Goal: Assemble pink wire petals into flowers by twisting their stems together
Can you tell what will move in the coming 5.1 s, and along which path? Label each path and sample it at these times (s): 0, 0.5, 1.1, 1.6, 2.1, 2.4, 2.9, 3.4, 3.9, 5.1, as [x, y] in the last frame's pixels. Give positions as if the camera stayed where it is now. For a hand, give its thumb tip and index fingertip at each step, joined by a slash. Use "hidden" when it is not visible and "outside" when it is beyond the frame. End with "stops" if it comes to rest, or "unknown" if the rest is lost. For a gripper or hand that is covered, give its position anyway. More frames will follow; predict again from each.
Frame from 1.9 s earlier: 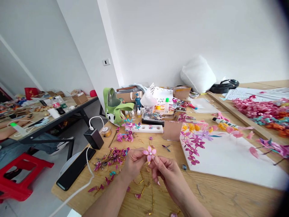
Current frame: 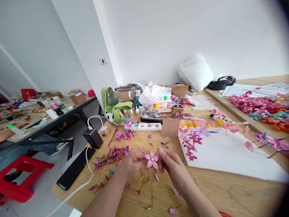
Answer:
pink wire flower with gold stem: [152, 159] [149, 156] [148, 152] [153, 161] [140, 143] [147, 149] [148, 150] [147, 149] [147, 149] [141, 144]
left hand: [153, 161]/[151, 170] [151, 159]/[150, 166] [150, 154]/[152, 163] [154, 162]/[156, 171] [143, 147]/[143, 145] [150, 153]/[152, 149] [151, 154]/[152, 152] [148, 150]/[153, 152] [148, 151]/[152, 156] [144, 148]/[145, 149]
right hand: [158, 148]/[157, 163] [158, 148]/[156, 163] [151, 154]/[151, 165] [155, 151]/[156, 158] [153, 150]/[149, 153] [149, 154]/[146, 159] [149, 155]/[149, 162] [155, 150]/[151, 153] [153, 153]/[154, 160] [172, 159]/[172, 165]

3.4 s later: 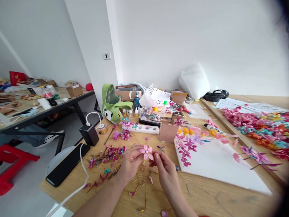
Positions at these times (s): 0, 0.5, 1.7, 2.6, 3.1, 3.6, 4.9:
pink wire flower with gold stem: [147, 152] [147, 152] [141, 146] [149, 157] [149, 158] [145, 152] [140, 146]
left hand: [148, 154]/[153, 156] [148, 154]/[151, 159] [144, 151]/[145, 152] [151, 160]/[152, 167] [152, 160]/[154, 169] [147, 156]/[147, 158] [140, 148]/[141, 145]
right hand: [155, 153]/[150, 156] [153, 156]/[152, 163] [167, 163]/[166, 168] [156, 155]/[157, 163] [155, 157]/[156, 164] [214, 150]/[201, 153] [158, 155]/[159, 163]

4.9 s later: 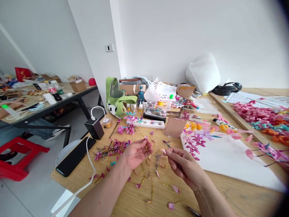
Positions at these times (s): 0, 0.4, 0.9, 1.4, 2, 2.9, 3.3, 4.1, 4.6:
pink wire flower with gold stem: [146, 140] [149, 141] [151, 143] [159, 158] [161, 163] [162, 168] [159, 165] stops
left hand: [147, 142]/[147, 139] [151, 144]/[152, 143] [152, 145]/[155, 150] [161, 161]/[160, 168] [163, 164]/[164, 171] [164, 170]/[162, 177] [160, 167]/[158, 174] stops
right hand: [167, 150]/[167, 157] [166, 149]/[167, 157] [167, 148]/[167, 154] [166, 149]/[164, 157] [163, 157]/[163, 160] [162, 158]/[158, 166] [163, 156]/[160, 161] [162, 157]/[163, 166] [161, 159]/[162, 165]

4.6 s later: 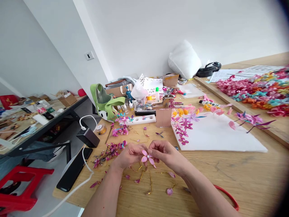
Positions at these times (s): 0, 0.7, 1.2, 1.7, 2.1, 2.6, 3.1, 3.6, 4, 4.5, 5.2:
pink wire flower with gold stem: [148, 157] [148, 165] [147, 163] [147, 161] [148, 161] [145, 152] [143, 150] [143, 151] [137, 139] [136, 137] [138, 138]
left hand: [148, 160]/[149, 165] [148, 167]/[148, 173] [147, 166]/[151, 170] [148, 164]/[151, 168] [149, 164]/[152, 168] [145, 155]/[148, 158] [145, 154]/[147, 157] [145, 156]/[146, 157] [138, 143]/[140, 143] [137, 140]/[140, 143] [141, 139]/[145, 141]
right hand: [146, 151]/[151, 156] [144, 156]/[148, 160] [146, 150]/[149, 158] [144, 153]/[151, 160] [145, 152]/[152, 160] [150, 142]/[151, 158] [148, 149]/[151, 159] [148, 150]/[151, 159] [158, 144]/[156, 147] [162, 140]/[161, 142] [148, 146]/[153, 152]

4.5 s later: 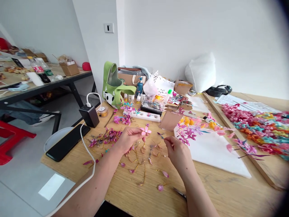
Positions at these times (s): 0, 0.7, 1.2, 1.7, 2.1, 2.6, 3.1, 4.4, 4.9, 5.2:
pink wire flower with gold stem: [146, 131] [147, 132] [148, 136] [149, 138] [149, 139] [150, 140] [150, 141] [152, 138] stops
left hand: [146, 134]/[148, 138] [150, 134]/[152, 138] [153, 138]/[153, 140] [153, 140]/[154, 140] [153, 141]/[153, 141] [154, 142]/[153, 143] [156, 142]/[154, 147] [153, 140]/[155, 144] [153, 141]/[153, 146] [153, 141]/[155, 144]
right hand: [166, 141]/[163, 143] [156, 143]/[157, 149] [153, 142]/[153, 142] [155, 144]/[152, 144] [156, 145]/[153, 146] [154, 145]/[153, 147] [154, 145]/[153, 148] [154, 142]/[153, 151] stops

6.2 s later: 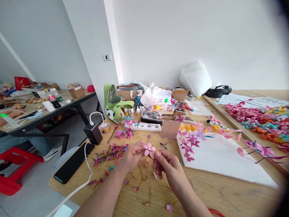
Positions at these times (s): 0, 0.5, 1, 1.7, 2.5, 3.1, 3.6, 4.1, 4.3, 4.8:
pink wire flower with gold stem: [149, 149] [150, 149] [150, 150] [150, 151] [151, 150] [151, 150] [152, 155] stops
left hand: [151, 152]/[154, 152] [152, 152]/[154, 154] [151, 153]/[153, 157] [151, 154]/[153, 157] [153, 153]/[154, 158] [152, 153]/[156, 155] [153, 157]/[157, 160] [153, 157]/[157, 164] [153, 157]/[157, 164] [153, 157]/[158, 162]

